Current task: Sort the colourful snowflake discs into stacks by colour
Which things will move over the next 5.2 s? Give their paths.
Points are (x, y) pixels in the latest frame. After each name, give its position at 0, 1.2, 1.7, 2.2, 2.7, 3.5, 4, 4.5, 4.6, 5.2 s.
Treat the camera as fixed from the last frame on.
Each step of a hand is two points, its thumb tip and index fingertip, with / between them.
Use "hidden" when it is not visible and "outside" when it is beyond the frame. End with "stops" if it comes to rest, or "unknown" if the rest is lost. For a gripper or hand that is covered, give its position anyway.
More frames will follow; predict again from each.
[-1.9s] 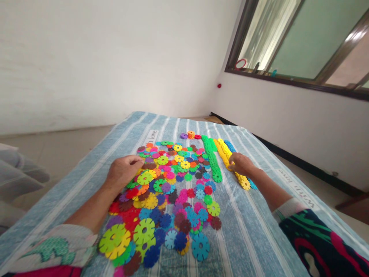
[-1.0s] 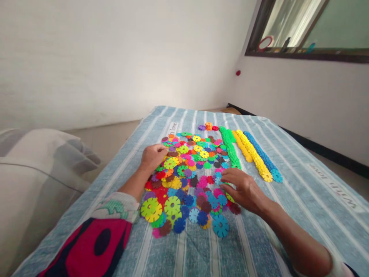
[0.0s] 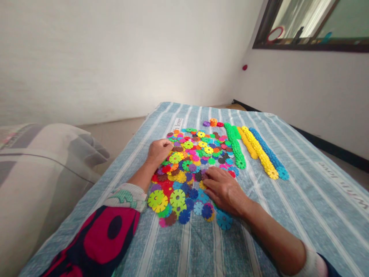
small yellow snowflake disc: (211, 216) (207, 213) (208, 212) (209, 212) (211, 209) (210, 206) (212, 205) (211, 203) stops
right hand: (204, 189)/(203, 188) (206, 219)/(206, 209) (206, 220)/(204, 211) (208, 221)/(208, 212) (209, 219)/(209, 210) (206, 210)/(211, 210) (206, 207)/(214, 210) (209, 203)/(213, 208) (209, 203)/(213, 208) (211, 200)/(215, 207)

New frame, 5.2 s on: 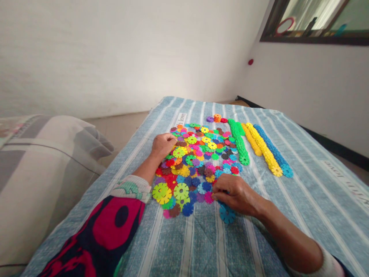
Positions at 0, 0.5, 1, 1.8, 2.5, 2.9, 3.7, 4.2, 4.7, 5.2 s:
small yellow snowflake disc: (215, 195) (215, 194) (216, 193) (209, 173) hidden hidden hidden hidden hidden hidden
small yellow snowflake disc: (210, 178) (210, 178) (210, 178) (210, 178) (208, 177) (208, 175) (210, 176) (209, 176) (240, 154) (263, 148)
right hand: (214, 194)/(217, 200) (214, 193)/(217, 200) (216, 192)/(219, 198) (208, 172)/(208, 176) (210, 173)/(207, 172) (209, 179)/(206, 176) (212, 178)/(211, 176) (210, 178)/(213, 179) (238, 156)/(239, 157) (263, 152)/(258, 150)

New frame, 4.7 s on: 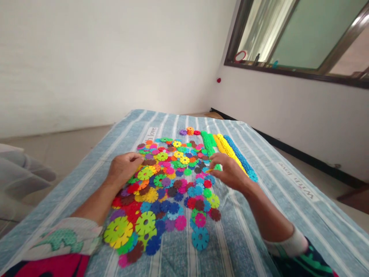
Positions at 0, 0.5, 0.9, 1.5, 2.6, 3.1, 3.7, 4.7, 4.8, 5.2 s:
small yellow snowflake disc: (210, 171) (234, 160) (233, 160) (229, 162) (226, 171) stops
right hand: (211, 172)/(211, 173) (235, 163)/(231, 162) (235, 162)/(231, 161) (230, 164)/(225, 165) (169, 219)/(170, 223) (148, 245)/(153, 247) (159, 208)/(161, 211) (150, 202)/(155, 204) (149, 203)/(155, 206) (147, 207)/(149, 207)

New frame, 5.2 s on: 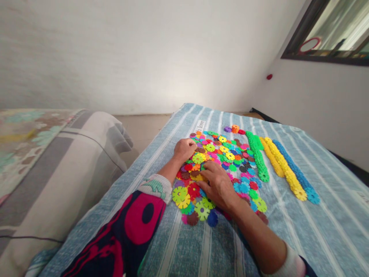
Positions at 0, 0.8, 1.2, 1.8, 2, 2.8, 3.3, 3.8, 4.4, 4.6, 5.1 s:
small yellow snowflake disc: (201, 177) (209, 179) (210, 225) (211, 229) (211, 230) (210, 228) (211, 225) (212, 224) (213, 222) (213, 222) (220, 215)
right hand: (198, 181)/(200, 181) (206, 180)/(212, 186) (207, 229)/(212, 231) (210, 232)/(212, 231) (215, 229)/(216, 234) (213, 227)/(216, 235) (215, 226)/(219, 235) (215, 223)/(220, 233) (216, 221)/(221, 231) (216, 221)/(221, 230) (221, 216)/(224, 224)

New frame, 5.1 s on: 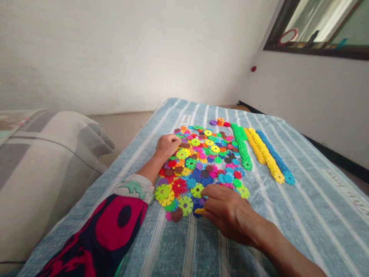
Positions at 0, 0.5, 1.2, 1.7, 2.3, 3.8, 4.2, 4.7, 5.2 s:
small yellow snowflake disc: (199, 211) (271, 160) (269, 159) (262, 165) stops
large yellow snowflake disc: (168, 198) (168, 198) (168, 198) (168, 198) (168, 198) (173, 191) (180, 190) (180, 190) (191, 190)
right hand: (203, 211)/(207, 218) (267, 161)/(268, 164) (268, 161)/(268, 162) (258, 166)/(258, 167) (226, 185)/(227, 189) (171, 227)/(172, 203) (180, 211)/(188, 208) (178, 196)/(182, 188) (186, 191)/(190, 194)

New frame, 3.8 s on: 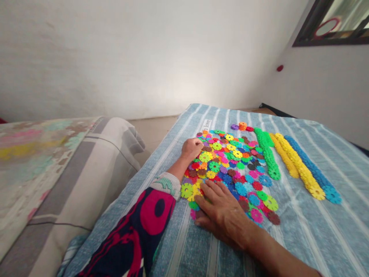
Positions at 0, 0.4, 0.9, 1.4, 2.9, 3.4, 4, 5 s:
large yellow snowflake disc: (197, 189) (203, 189) (203, 189) (215, 189) (313, 187) (319, 198) stops
small yellow snowflake disc: hidden hidden hidden (210, 186) (210, 186) (210, 186) (210, 186) (194, 201)
right hand: (196, 222)/(196, 200) (204, 208)/(211, 207) (201, 194)/(205, 187) (211, 190)/(215, 194) (315, 190)/(310, 182) (256, 197)/(252, 197) (207, 223)/(205, 226) (200, 202)/(198, 200)

